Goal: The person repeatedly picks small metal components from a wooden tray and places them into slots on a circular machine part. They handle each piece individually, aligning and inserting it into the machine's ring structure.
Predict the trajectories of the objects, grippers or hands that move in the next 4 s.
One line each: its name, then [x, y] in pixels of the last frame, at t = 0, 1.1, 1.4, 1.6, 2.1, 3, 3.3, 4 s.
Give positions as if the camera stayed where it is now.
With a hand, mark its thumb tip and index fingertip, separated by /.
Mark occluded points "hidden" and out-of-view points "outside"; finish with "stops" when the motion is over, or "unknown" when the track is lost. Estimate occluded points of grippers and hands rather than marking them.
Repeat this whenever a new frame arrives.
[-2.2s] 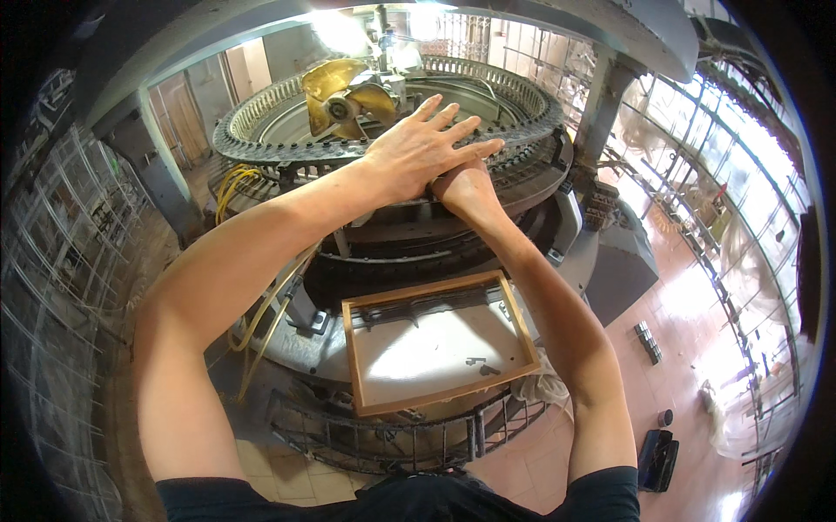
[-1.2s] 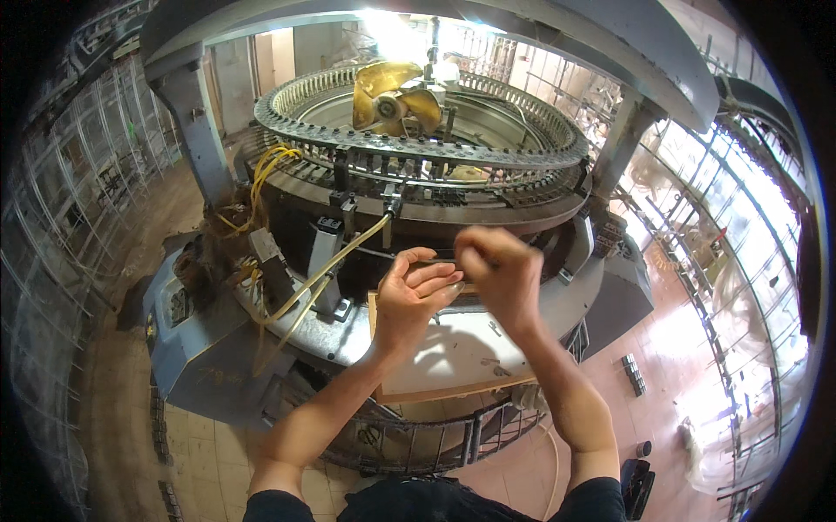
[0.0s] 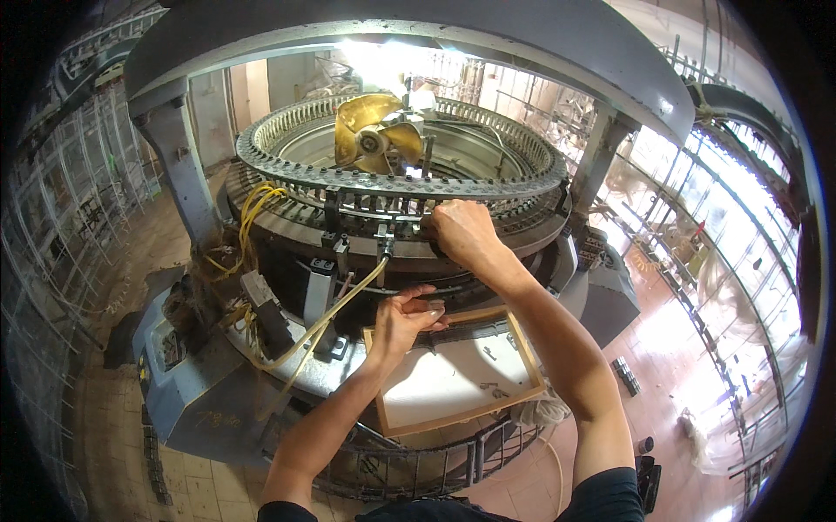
left hand: [439, 309]/[433, 291] [436, 308]/[434, 292] [431, 304]/[432, 291] [418, 300]/[417, 287] [426, 300]/[424, 291] [433, 305]/[433, 296] stops
right hand: [434, 227]/[441, 227] [432, 229]/[434, 230] [439, 248]/[444, 241] [438, 307]/[437, 299] [452, 236]/[458, 238] [441, 232]/[461, 247] [440, 236]/[460, 247] [459, 234]/[462, 237]

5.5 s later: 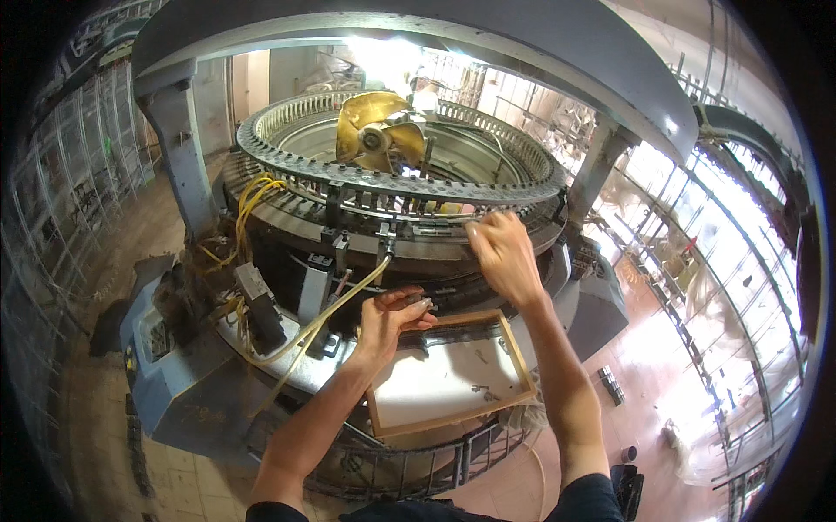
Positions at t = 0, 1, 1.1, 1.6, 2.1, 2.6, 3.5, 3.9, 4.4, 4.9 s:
right hand: [472, 230]/[475, 237] [441, 305]/[442, 308] [447, 300]/[450, 301] [439, 296]/[441, 293] [447, 223]/[452, 221] [451, 231]/[455, 231] [445, 256]/[450, 254] [434, 301]/[436, 300] [448, 221]/[450, 214] [448, 225]/[457, 224]

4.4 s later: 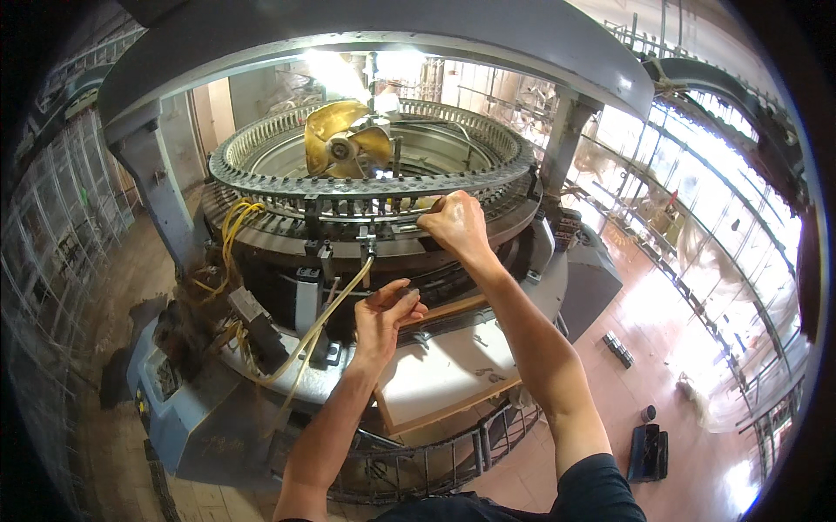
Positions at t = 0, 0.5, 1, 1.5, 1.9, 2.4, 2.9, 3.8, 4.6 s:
bunch of small flat metal sinkers: [414, 295] [418, 295] [418, 294] [413, 293] [420, 300] [425, 343] [441, 380] [468, 379] [463, 290]
small stack of gray metal sinkers: [495, 378] [495, 378] [495, 378] [495, 378] [495, 378] [495, 378] [480, 373] [476, 376] [475, 290]
left hand: [412, 295]/[407, 280] [415, 296]/[412, 281] [417, 296]/[414, 283] [413, 292]/[409, 281] [428, 312]/[417, 295] [433, 349]/[434, 335] [436, 382]/[436, 371] [471, 389]/[460, 380] [464, 297]/[456, 297]
right hand: [425, 215]/[426, 208] [426, 219]/[435, 217] [434, 222]/[431, 219] [436, 226]/[436, 216] [430, 301]/[433, 297] [491, 341]/[493, 340] [491, 377]/[488, 378] [478, 376]/[478, 371] [463, 288]/[461, 276]

